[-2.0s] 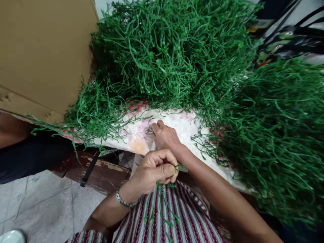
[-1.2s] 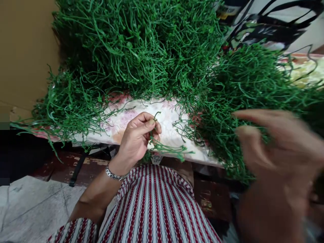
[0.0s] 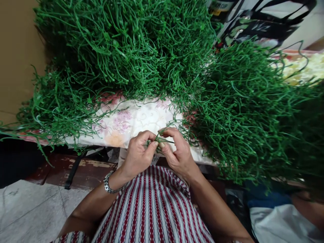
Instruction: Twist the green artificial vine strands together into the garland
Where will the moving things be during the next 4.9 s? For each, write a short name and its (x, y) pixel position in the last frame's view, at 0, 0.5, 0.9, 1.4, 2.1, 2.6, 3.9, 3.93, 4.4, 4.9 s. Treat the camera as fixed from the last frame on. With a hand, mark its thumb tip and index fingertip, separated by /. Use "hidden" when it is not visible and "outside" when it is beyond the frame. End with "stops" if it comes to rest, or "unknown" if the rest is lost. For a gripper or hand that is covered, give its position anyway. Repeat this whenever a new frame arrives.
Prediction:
small bunch of green vine strands: (157, 140) (159, 145) (159, 147) (158, 147) (158, 161) (158, 172) (154, 160) (153, 158) (158, 139) (157, 142)
left hand: (156, 142)/(156, 143) (156, 144)/(161, 146) (156, 146)/(162, 148) (154, 144)/(160, 146) (157, 163)/(153, 167) (158, 174)/(154, 176) (162, 153)/(159, 160) (161, 149)/(158, 155) (166, 125)/(163, 129) (161, 138)/(160, 137)
right hand: (161, 143)/(159, 134) (161, 146)/(158, 143) (160, 147)/(156, 144) (160, 146)/(154, 144) (158, 165)/(162, 168) (161, 176)/(160, 180) (206, 161)/(196, 164) (229, 151)/(217, 151) (197, 139)/(191, 125) (161, 143)/(159, 135)

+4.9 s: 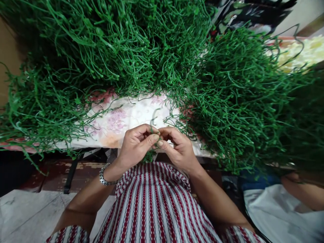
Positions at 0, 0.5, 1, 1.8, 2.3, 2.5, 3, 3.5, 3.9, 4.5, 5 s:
small bunch of green vine strands: (155, 140) (157, 142) (155, 144) (152, 159) (152, 169) (149, 179) (154, 149) (143, 148) (149, 138) (147, 142) (144, 140)
left hand: (159, 136)/(159, 135) (162, 144)/(156, 144) (159, 146)/(154, 147) (152, 161)/(146, 164) (150, 171)/(143, 172) (145, 175)/(137, 176) (151, 149)/(150, 157) (145, 151)/(137, 156) (154, 137)/(145, 143) (155, 138)/(147, 144) (152, 133)/(150, 135)
right hand: (159, 142)/(157, 133) (160, 142)/(160, 140) (160, 144)/(159, 145) (156, 157)/(160, 162) (156, 168)/(162, 173) (165, 170)/(168, 176) (154, 153)/(154, 155) (166, 152)/(165, 155) (147, 147)/(147, 143) (150, 145)/(150, 144) (152, 142)/(154, 147)

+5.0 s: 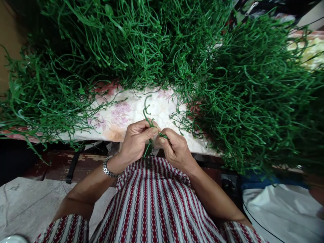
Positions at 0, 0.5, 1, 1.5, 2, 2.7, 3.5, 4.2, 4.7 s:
small bunch of green vine strands: (151, 135) (148, 143) (146, 141) (148, 121) (145, 125) (146, 130) (158, 134) (158, 147) (147, 149)
left hand: (160, 128)/(158, 130) (155, 117)/(147, 128) (126, 101)/(131, 109) (139, 130)/(144, 125) (142, 127)/(143, 128) (139, 129)/(145, 126) (154, 133)/(158, 138) (150, 145)/(149, 155) (152, 133)/(150, 139)
right hand: (159, 138)/(161, 143) (156, 146)/(161, 154) (151, 145)/(154, 146) (156, 123)/(159, 126) (151, 134)/(151, 136) (154, 135)/(149, 127) (162, 130)/(162, 132) (170, 147)/(164, 151) (180, 136)/(176, 139)

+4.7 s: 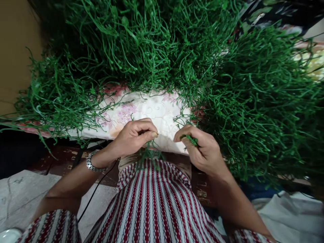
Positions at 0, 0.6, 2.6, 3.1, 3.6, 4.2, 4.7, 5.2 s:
small bunch of green vine strands: (151, 148) (155, 143) (154, 155) (162, 151) (171, 147) (177, 129) (172, 131) (167, 136)
left hand: (157, 133)/(154, 139) (155, 134)/(153, 134) (162, 175)/(169, 178) unknown
right hand: (183, 137)/(180, 140) (161, 139)/(160, 139) (171, 192)/(180, 195) outside (221, 136)/(220, 111) (178, 132)/(175, 122) (173, 133)/(171, 123) (169, 135)/(167, 133)

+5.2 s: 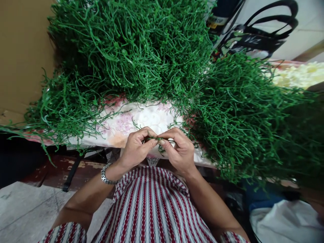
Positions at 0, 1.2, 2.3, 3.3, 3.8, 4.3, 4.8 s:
small bunch of green vine strands: (159, 141) (157, 144) (152, 155) (151, 142) (151, 141) (150, 141) (155, 141)
left hand: (158, 140)/(158, 141) (155, 144)/(156, 144) (149, 158)/(150, 163) (139, 142)/(140, 146) (145, 142)/(146, 143) (143, 142)/(144, 141) (150, 160)/(158, 156)
right hand: (162, 140)/(159, 138) (159, 146)/(156, 141) (155, 162)/(154, 165) (174, 163)/(171, 163) (173, 152)/(171, 150) (205, 138)/(202, 132) (160, 141)/(157, 139)

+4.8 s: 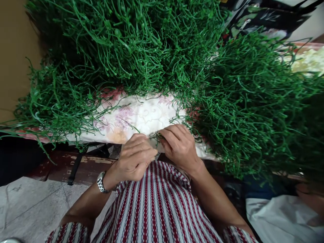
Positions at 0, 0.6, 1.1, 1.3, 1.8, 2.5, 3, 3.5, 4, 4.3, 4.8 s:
small bunch of green vine strands: (156, 138) (152, 141) (156, 148) (157, 149) (156, 150) (153, 143) (137, 150) (156, 141) (154, 145) (158, 164) (158, 152)
left hand: (151, 158)/(159, 155) (156, 143)/(152, 148) (155, 150)/(152, 153) (156, 151)/(152, 154) (154, 149)/(155, 151) (151, 144)/(153, 147) (137, 146)/(139, 150) (157, 137)/(155, 137) (155, 148)/(153, 147) (158, 162)/(145, 168) (154, 151)/(150, 158)
right hand: (162, 137)/(158, 135) (159, 146)/(153, 143) (162, 150)/(156, 141) (158, 150)/(153, 144) (158, 154)/(159, 149) (162, 149)/(160, 146) (197, 153)/(194, 152) unknown

